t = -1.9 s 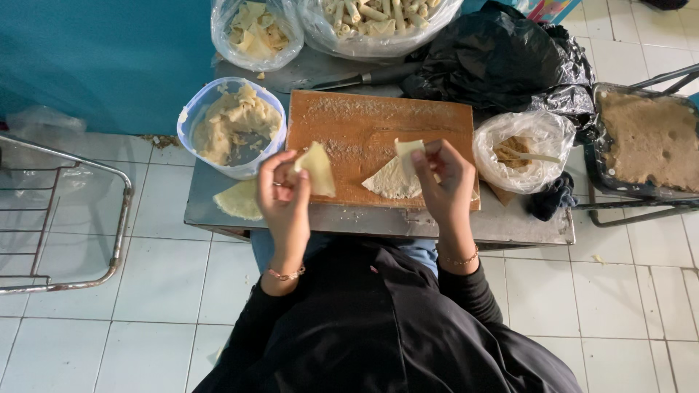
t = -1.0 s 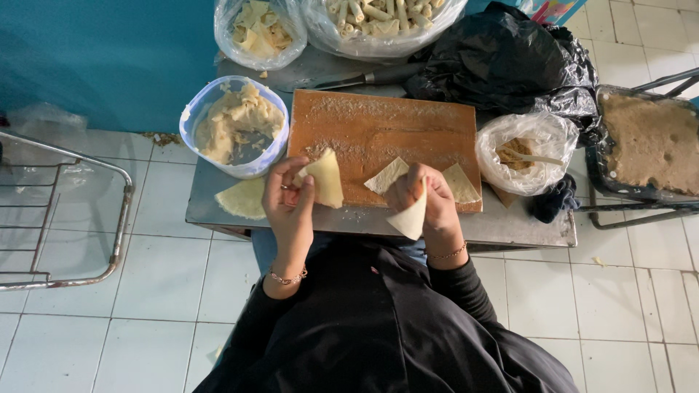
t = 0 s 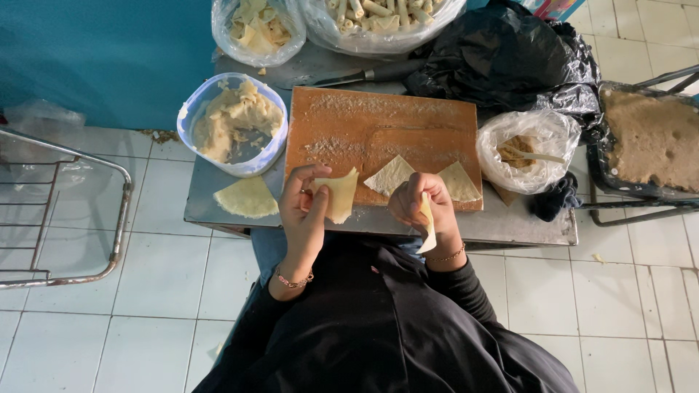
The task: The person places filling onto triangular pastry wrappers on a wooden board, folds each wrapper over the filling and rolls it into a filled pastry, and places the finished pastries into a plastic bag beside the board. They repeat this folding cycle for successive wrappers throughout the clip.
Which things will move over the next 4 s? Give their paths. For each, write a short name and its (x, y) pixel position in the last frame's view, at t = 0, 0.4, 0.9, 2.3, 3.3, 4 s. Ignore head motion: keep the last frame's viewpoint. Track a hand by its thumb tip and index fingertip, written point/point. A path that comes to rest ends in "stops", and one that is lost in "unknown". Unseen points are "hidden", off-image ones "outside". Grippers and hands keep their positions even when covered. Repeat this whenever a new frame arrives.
stack of triangular pastry wrappers: (337, 194) (342, 199) (331, 184) (325, 175) stops
triangular pastry wrapper: (427, 224) (425, 222) (392, 186) (378, 194) (374, 197) (383, 196)
left hand: (324, 188)/(323, 171) (327, 191)/(329, 173) (324, 178)/(322, 157) (366, 209)/(369, 205) (371, 209)/(368, 207) (368, 214)/(369, 210)
right hand: (427, 193)/(420, 209) (427, 192)/(419, 207) (414, 158)/(407, 171) (376, 216)/(381, 196) (375, 219)/(374, 197) (378, 217)/(378, 203)

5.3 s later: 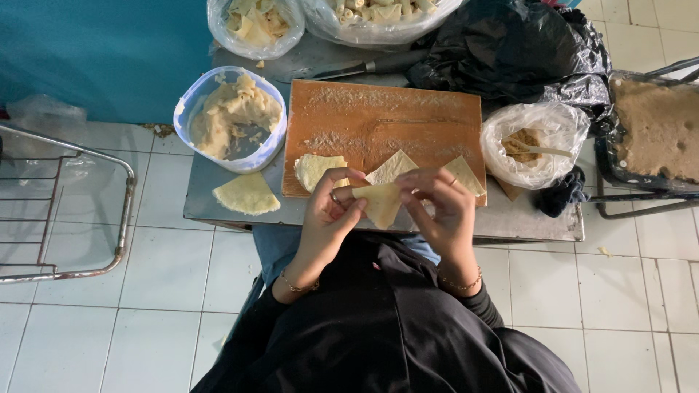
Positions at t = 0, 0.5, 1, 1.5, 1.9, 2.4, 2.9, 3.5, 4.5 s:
stack of triangular pastry wrappers: (319, 170) (319, 170) (319, 170) (319, 170) (319, 170) (333, 183) (336, 176) (344, 178) (351, 191)
triangular pastry wrapper: (379, 203) (373, 196) (374, 180) (427, 133) stops
left hand: (365, 202)/(359, 177) (351, 198)/(345, 174) (342, 188)/(335, 163) (322, 170)/(307, 142) (324, 179)/(310, 155) (326, 178)/(318, 171) (336, 177)/(330, 165) (341, 179)/(332, 179) (347, 191)/(343, 174)
right hand: (400, 197)/(399, 181) (388, 220)/(389, 168) (398, 191)/(403, 154) (450, 135)/(458, 116) (455, 130)/(459, 117) (432, 140)/(438, 127) (335, 198)/(350, 167) (358, 187)/(359, 178) (380, 175)/(381, 171)

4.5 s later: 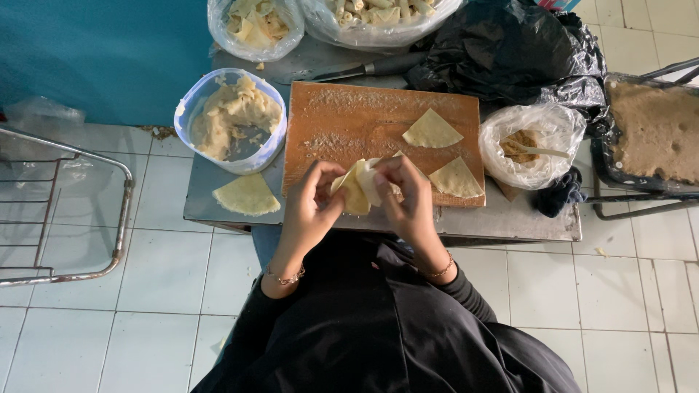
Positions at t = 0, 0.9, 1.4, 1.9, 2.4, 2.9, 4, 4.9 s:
stack of triangular pastry wrappers: (352, 190) (287, 165) (340, 163) (348, 161) (292, 157) (263, 193) (261, 199) (249, 197)
triangular pastry wrapper: (370, 178) (332, 164) (331, 167) stops
triangular pastry wrapper: hidden hidden hidden (356, 180) (429, 131) (364, 120) stops
left hand: (346, 192)/(342, 175) (271, 169)/(257, 154) (332, 186)/(325, 166) (337, 181)/(332, 169) (276, 155)/(273, 139) (251, 191)/(243, 178) (269, 194)/(264, 177) (336, 202)/(338, 177)
right hand: (379, 176)/(380, 172) (335, 185)/(337, 182) (341, 194)/(352, 176) (362, 182)/(362, 179) (438, 124)/(442, 123) (359, 114)/(365, 115) (269, 127)/(259, 116) (352, 190)/(341, 171)

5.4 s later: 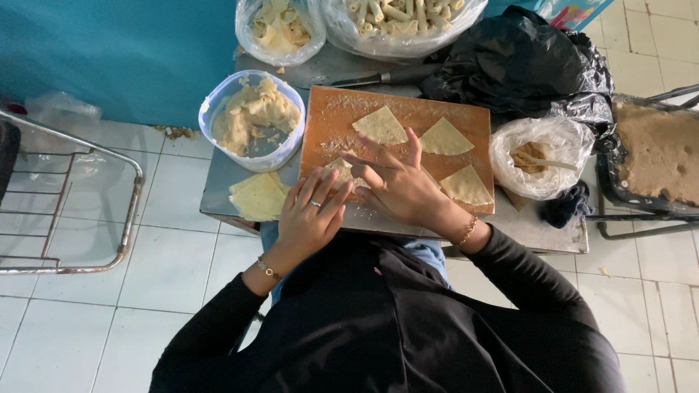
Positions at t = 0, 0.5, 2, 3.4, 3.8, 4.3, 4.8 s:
left hand: (340, 205)/(349, 180) (340, 207)/(346, 185) (397, 220)/(406, 190) (438, 224)/(445, 194) (446, 227)/(456, 194) (447, 227)/(458, 195) (444, 228)/(461, 206)
right hand: (355, 195)/(348, 164) (346, 214)/(343, 177) (414, 205)/(427, 168) (500, 187)/(489, 172) (462, 209)/(474, 175) (458, 213)/(464, 177) (464, 211)/(467, 176)

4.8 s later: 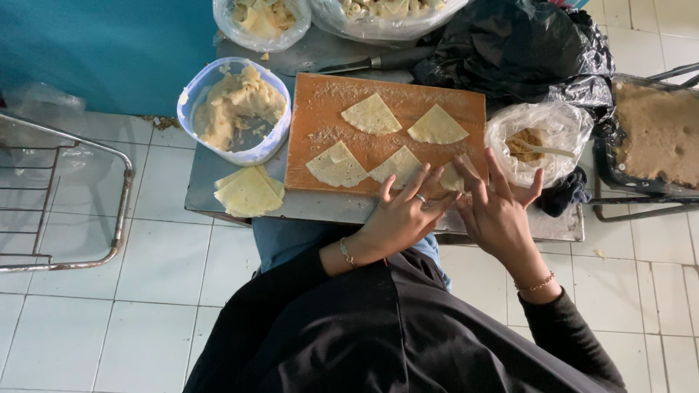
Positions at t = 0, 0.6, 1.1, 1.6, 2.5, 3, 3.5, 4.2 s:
left hand: (439, 216)/(456, 194) (438, 216)/(458, 192) (439, 217)/(458, 191) (377, 213)/(383, 202) (319, 186)/(317, 168) (359, 150)/(359, 135) (358, 145)/(365, 125) (361, 147)/(366, 123)
right hand: (459, 199)/(462, 163) (472, 205)/(478, 174) (462, 197)/(472, 166) (425, 203)/(432, 172) (337, 209)/(349, 174) (389, 121)/(376, 97) (383, 133)/(379, 96) (370, 151)/(372, 119)

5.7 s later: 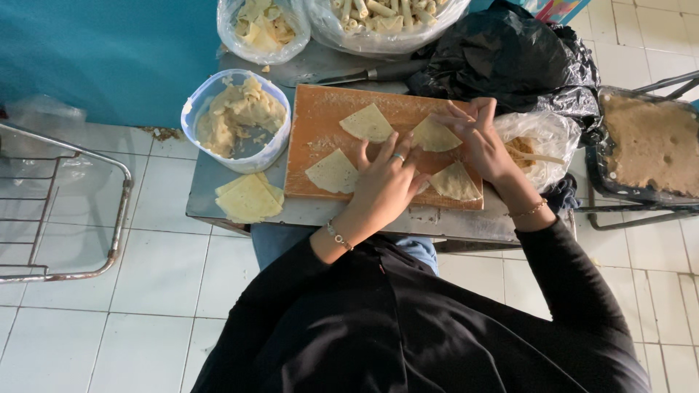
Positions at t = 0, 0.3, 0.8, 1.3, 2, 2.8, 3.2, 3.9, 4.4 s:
left hand: (426, 175)/(417, 147) (423, 176)/(416, 151) (420, 172)/(416, 150) (419, 171)/(416, 150) (421, 172)/(416, 149) (427, 174)/(416, 148) (431, 182)/(423, 176) (427, 186)/(421, 179) (425, 188)/(414, 185)
right hand: (459, 119)/(463, 106) (442, 150)/(433, 117) (433, 153)/(431, 123) (440, 147)/(429, 117) (449, 141)/(454, 129) (436, 140)/(430, 120) (295, 132)/(270, 127) (278, 129)/(262, 119) (297, 117)/(272, 97)

